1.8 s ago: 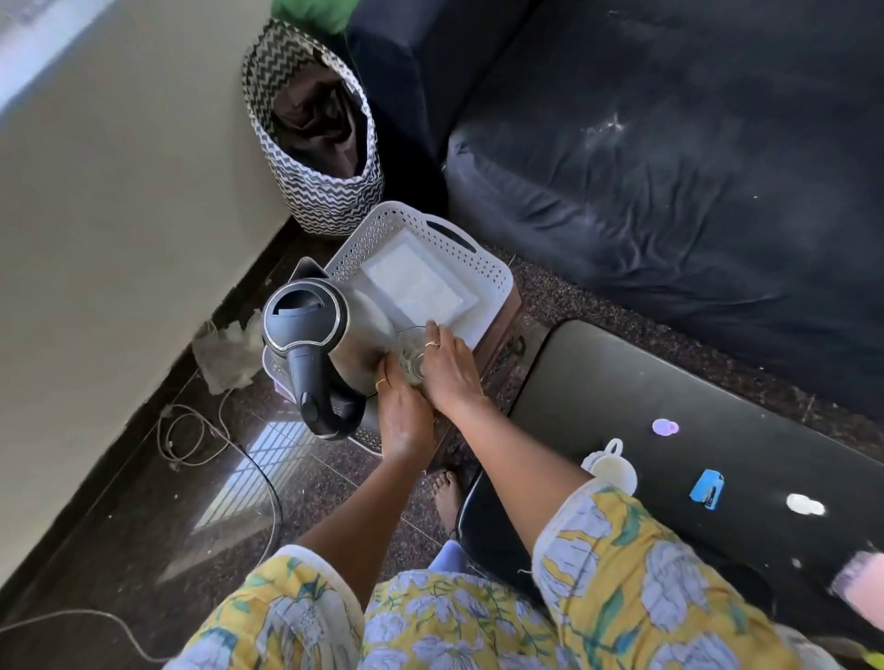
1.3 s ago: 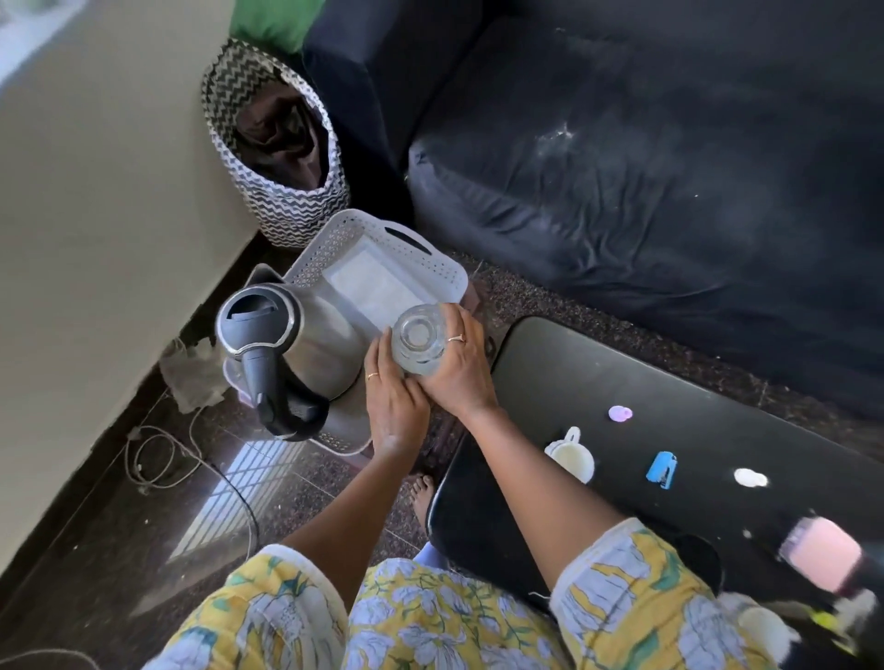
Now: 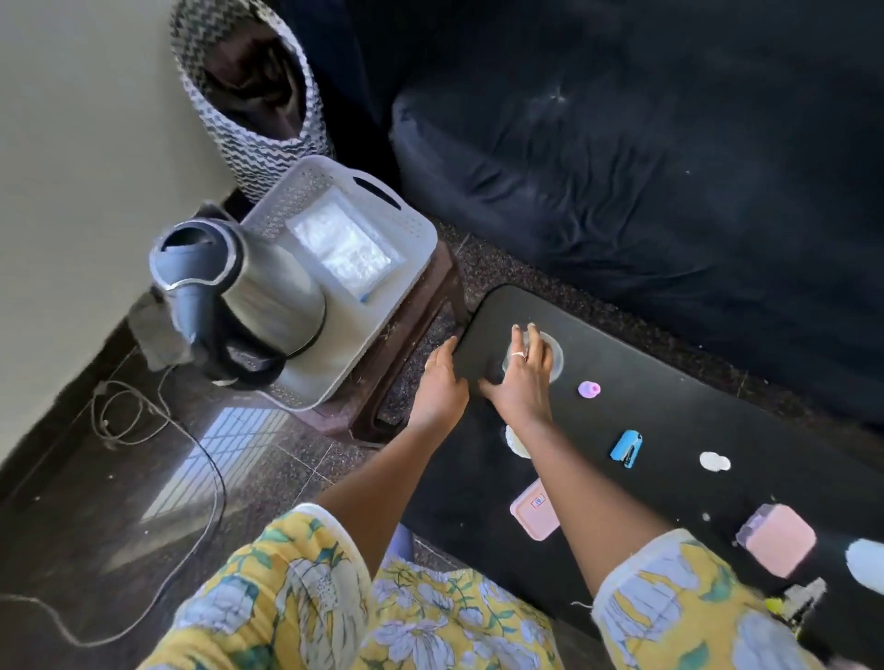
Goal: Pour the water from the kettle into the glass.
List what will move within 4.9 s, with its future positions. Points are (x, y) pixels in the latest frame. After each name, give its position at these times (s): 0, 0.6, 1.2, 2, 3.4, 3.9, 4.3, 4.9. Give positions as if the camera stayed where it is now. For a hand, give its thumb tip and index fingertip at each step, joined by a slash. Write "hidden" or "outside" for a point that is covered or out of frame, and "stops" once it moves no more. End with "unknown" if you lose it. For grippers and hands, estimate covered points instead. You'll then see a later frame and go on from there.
steel electric kettle: (242, 297) (242, 297) (234, 283) (439, 286) (622, 403) (612, 402) (618, 414) (627, 418)
left hand: (452, 383)/(451, 339) (244, 413)/(238, 395) (231, 405)/(228, 372) (471, 353)/(380, 325) (528, 384)/(518, 327) (527, 380)/(518, 328) stops
right hand: (477, 379)/(518, 326) (216, 392)/(254, 339) (217, 352)/(240, 339) (496, 328)/(493, 300) (645, 392)/(673, 392) (625, 388)/(656, 388) (632, 397)/(659, 400) (640, 402)/(666, 404)

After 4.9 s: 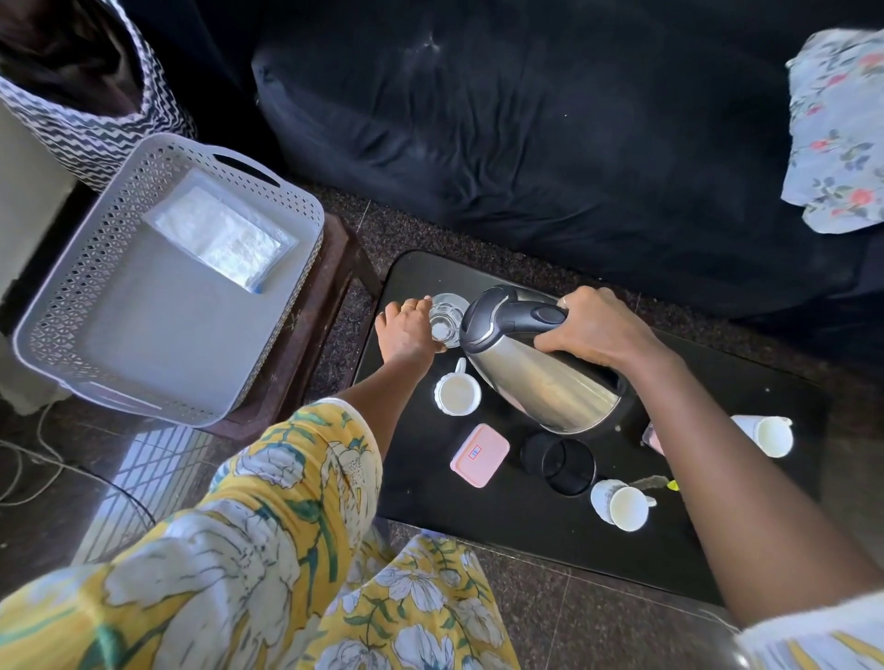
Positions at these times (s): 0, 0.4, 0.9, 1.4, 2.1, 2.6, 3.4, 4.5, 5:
right hand: (544, 345)/(565, 343) (547, 345)/(567, 343) (545, 343)/(566, 340) (543, 335)/(566, 331) (539, 330)/(561, 325) stops

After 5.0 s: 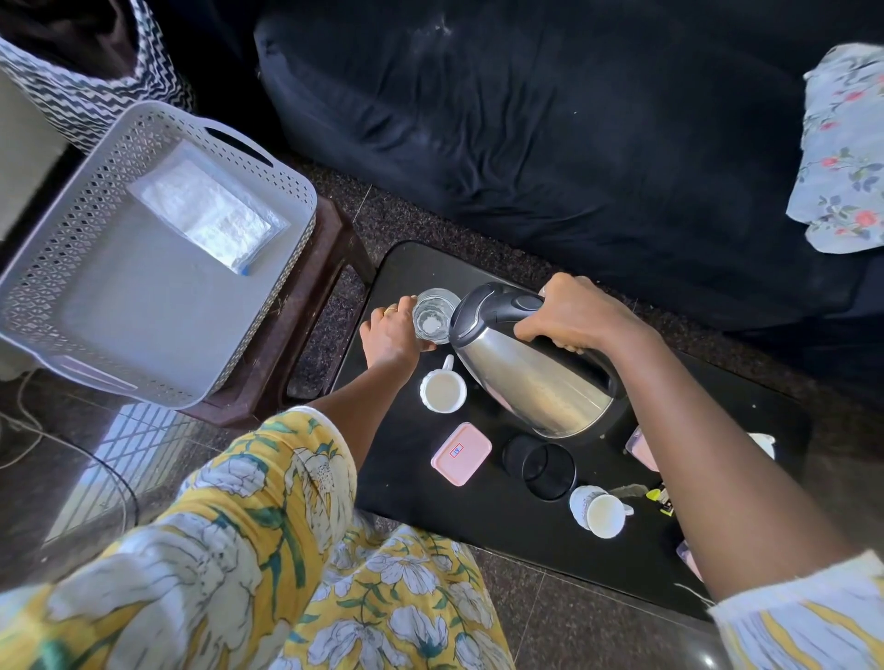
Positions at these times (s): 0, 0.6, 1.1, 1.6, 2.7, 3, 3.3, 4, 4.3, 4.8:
steel electric kettle: (528, 361) (526, 361) (525, 361) (523, 361) (523, 366) (528, 368) (526, 365) (462, 307) (318, 257) (144, 256)
left hand: (433, 341)/(411, 301) (432, 341)/(411, 300) (432, 341)/(411, 300) (432, 342)/(411, 300) (432, 339)/(409, 299) (433, 342)/(409, 302) (421, 343)/(401, 314) (340, 316)/(337, 288) (169, 316)/(165, 291) (64, 385)/(18, 359)
right hand: (527, 337)/(546, 332) (525, 336)/(543, 330) (523, 337)/(540, 330) (522, 336)/(538, 331) (521, 336)/(538, 332) (534, 346)/(553, 342) (554, 356)/(571, 353) (512, 317)/(534, 320) (336, 274)/(357, 268) (82, 289)/(113, 271)

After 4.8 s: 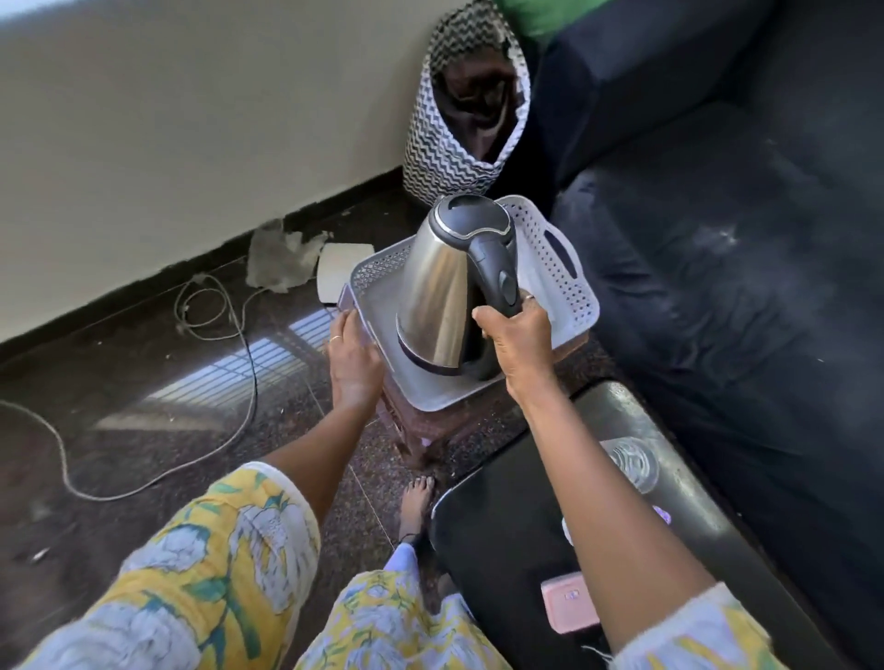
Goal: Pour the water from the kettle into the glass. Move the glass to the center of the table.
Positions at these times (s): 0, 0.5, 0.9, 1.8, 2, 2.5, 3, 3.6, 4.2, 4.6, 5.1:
clear drinking glass: (630, 466) (630, 466) (630, 466) (630, 466) (617, 454) (617, 454) (745, 524) (782, 610) (768, 604) (767, 598) (766, 610)
steel electric kettle: (456, 287) (425, 275) (423, 284) (405, 290) stops
left hand: (366, 342)/(354, 309) (370, 344)/(363, 314) (371, 344)/(360, 318) (472, 427)/(461, 429) (522, 425)/(517, 421) (572, 436)/(572, 430) (681, 522)/(685, 508) (715, 590)/(717, 574) (735, 596)/(737, 573) (735, 591)/(745, 574) (739, 585)/(749, 571)
right hand: (474, 311)/(484, 306) (401, 325)/(422, 319) (380, 346)/(409, 338) (543, 427)/(554, 427) (593, 455)/(630, 440) (592, 470)/(626, 429) (726, 544)/(769, 504) (765, 630)/(802, 598) (745, 615)/(789, 587) (742, 605)/(787, 581) (767, 599)/(811, 604)

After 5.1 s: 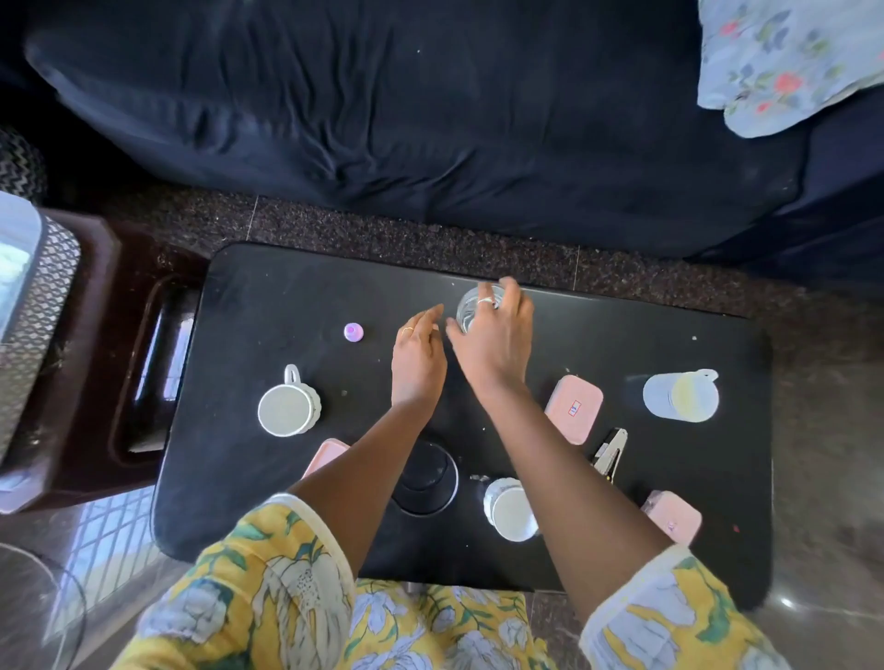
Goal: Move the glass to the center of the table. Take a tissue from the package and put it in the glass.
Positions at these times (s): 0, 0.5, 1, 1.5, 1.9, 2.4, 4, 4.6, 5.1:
clear zip bag of tissues: (11, 273) (11, 273) outside outside (7, 195) (204, 264) (246, 291) (256, 313) (257, 311)
left hand: (427, 329)/(436, 307) (206, 295)/(207, 265) outside outside outside (44, 316)/(88, 281) (100, 338)/(152, 291) (122, 356)/(173, 317) (122, 351)/(169, 309)
right hand: (450, 319)/(486, 286) (238, 279)/(239, 268) (1, 271)/(11, 264) outside/(2, 235) outside (176, 247)/(192, 246) (212, 304)/(228, 300) (191, 317)/(214, 325) (222, 316)/(237, 322)

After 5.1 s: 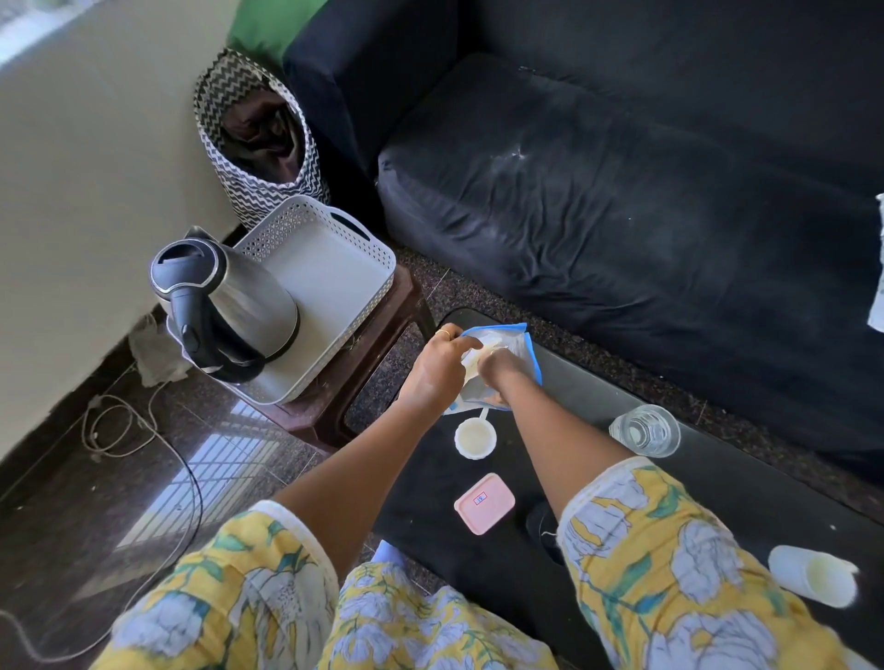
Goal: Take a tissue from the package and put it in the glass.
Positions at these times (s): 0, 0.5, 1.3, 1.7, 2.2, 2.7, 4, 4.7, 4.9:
clear zip bag of tissues: (495, 362) (499, 366) (488, 359) (475, 362) (479, 366) (487, 395) (563, 434) (562, 444) (561, 435)
white folded tissue: hidden (490, 354) (526, 364) (526, 357) (520, 364) (531, 382) (594, 529) (559, 533) (563, 532)
left hand: (448, 361)/(475, 345) (471, 364)/(475, 371) (505, 321)/(503, 355) (509, 353)/(491, 368) (499, 370)/(490, 377) (498, 339)/(496, 390) (584, 446)/(564, 450) (570, 451)/(561, 450) (567, 445)/(559, 441)
right hand: (484, 359)/(480, 364) (505, 357)/(487, 358) (514, 351)/(537, 326) (525, 350)/(530, 338) (523, 370)/(525, 363) (537, 383)/(537, 372) (612, 528)/(613, 515) (572, 532)/(579, 534) (588, 519)/(588, 521)

